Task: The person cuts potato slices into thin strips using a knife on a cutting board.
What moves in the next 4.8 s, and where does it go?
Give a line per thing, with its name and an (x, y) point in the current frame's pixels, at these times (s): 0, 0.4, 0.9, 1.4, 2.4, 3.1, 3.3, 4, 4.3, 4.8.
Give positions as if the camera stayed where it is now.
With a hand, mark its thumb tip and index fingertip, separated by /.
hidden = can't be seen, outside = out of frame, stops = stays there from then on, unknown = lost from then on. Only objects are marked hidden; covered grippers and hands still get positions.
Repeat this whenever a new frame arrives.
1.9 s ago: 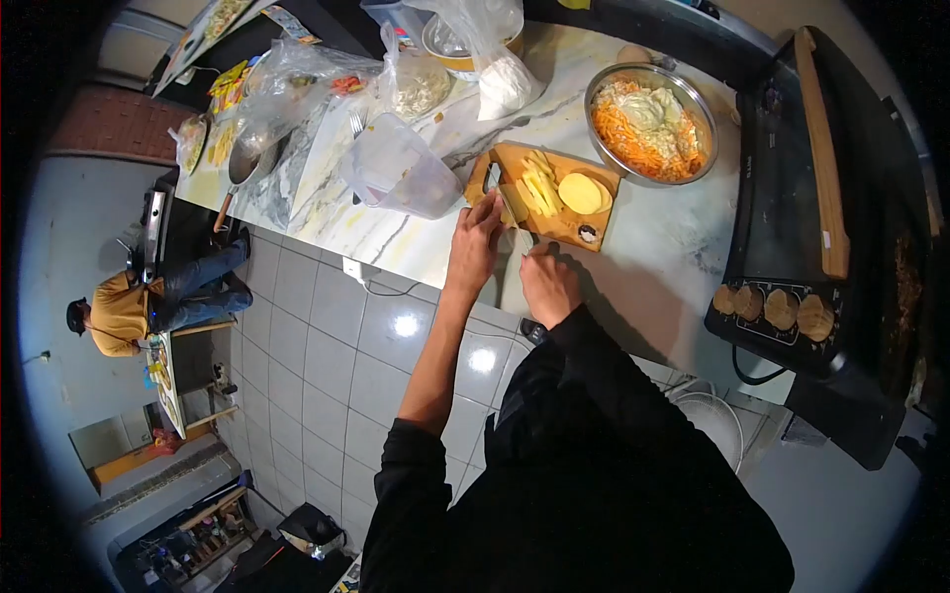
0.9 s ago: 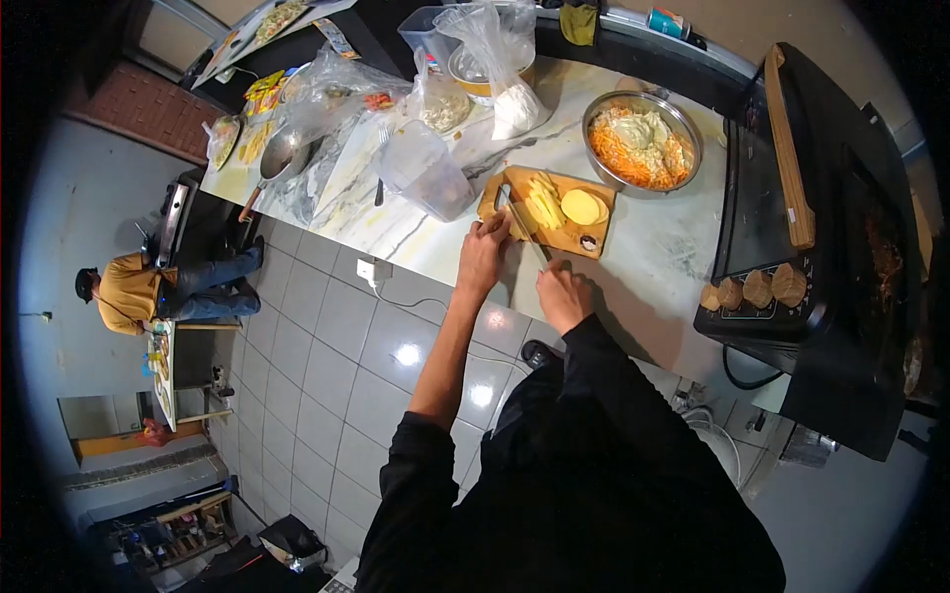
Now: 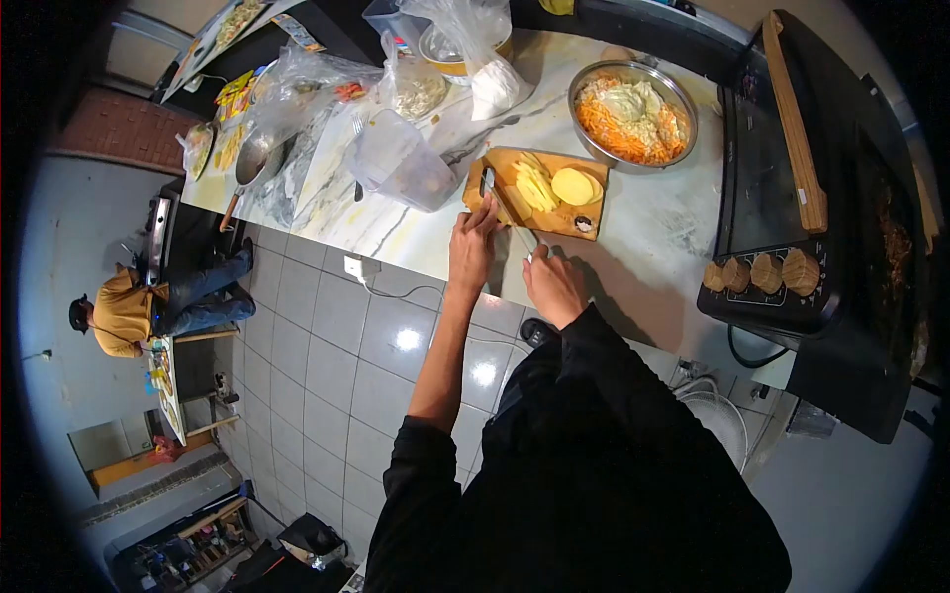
kitchen knife: (511, 216) (511, 218) (510, 216) (511, 215) (525, 208) (520, 218) (516, 217) (521, 213) (528, 212) (533, 206)
left hand: (494, 229)/(496, 200) (493, 229)/(496, 200) (497, 227)/(497, 201) (496, 228)/(495, 201) (499, 213)/(491, 194) (510, 221)/(502, 200) (522, 218)/(507, 201) (527, 205)/(511, 194) (510, 192)/(497, 181) (490, 205)/(482, 194)
right hand: (523, 262)/(539, 263) (523, 263)/(540, 266) (524, 261)/(541, 264) (523, 253)/(542, 254) (545, 252)/(557, 253) (550, 264)/(560, 253) (546, 261)/(557, 251) (547, 256)/(558, 242) (550, 257)/(561, 246) (553, 252)/(567, 260)

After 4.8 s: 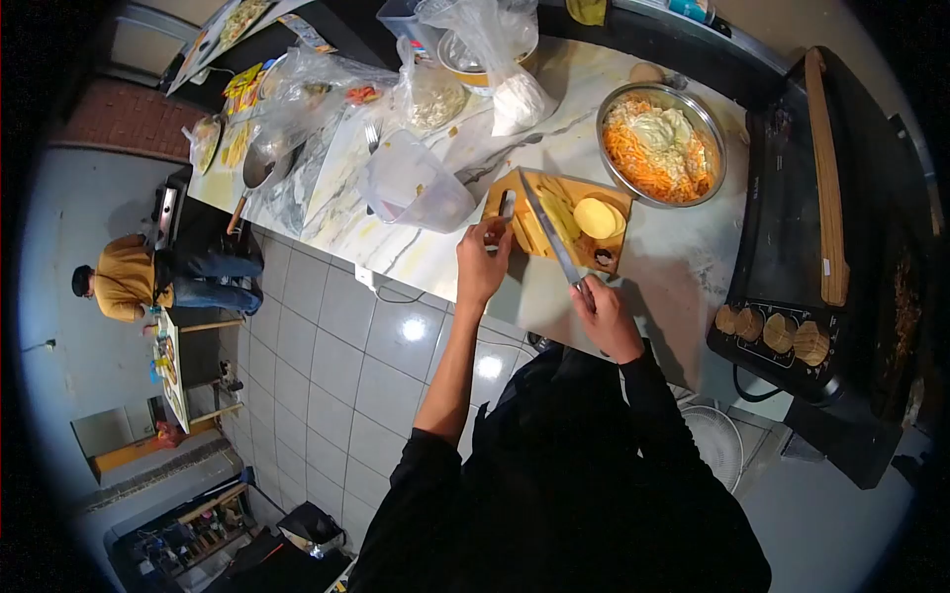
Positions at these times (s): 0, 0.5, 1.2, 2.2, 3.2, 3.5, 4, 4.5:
kitchen knife: (554, 239) (542, 253) (541, 252) (535, 248) (543, 234) (548, 244) (540, 253) (533, 238)
right hand: (571, 289)/(584, 296) (555, 302)/(568, 300) (552, 301)/(565, 299) (548, 298)/(567, 300) (558, 279)/(570, 278) (563, 295)/(573, 294) (553, 294)/(567, 296) (548, 286)/(559, 284)

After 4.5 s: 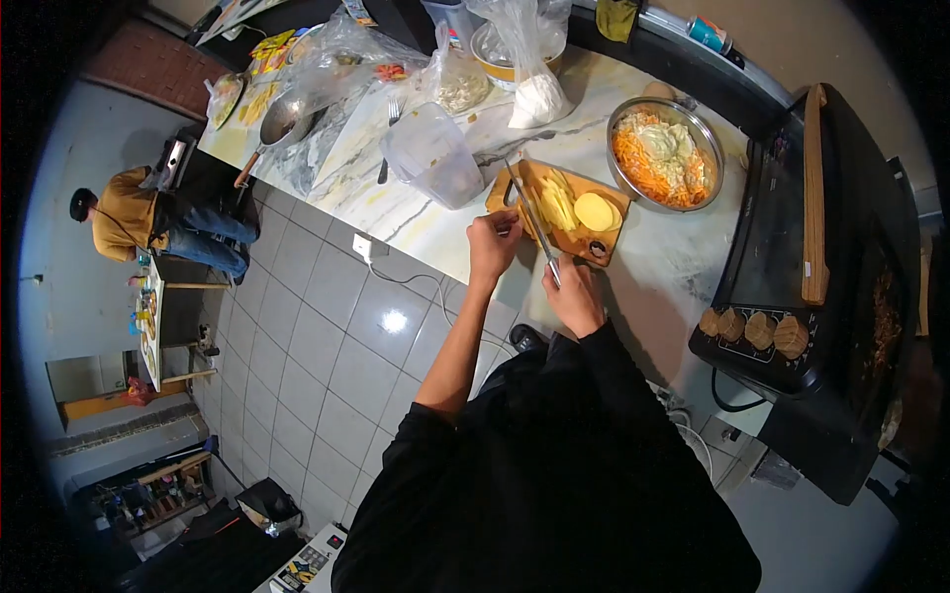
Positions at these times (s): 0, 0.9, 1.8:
kitchen knife: (536, 222) (531, 232) (549, 208)
right hand: (544, 269)/(554, 269) (542, 273)/(558, 272) (559, 253)/(570, 257)

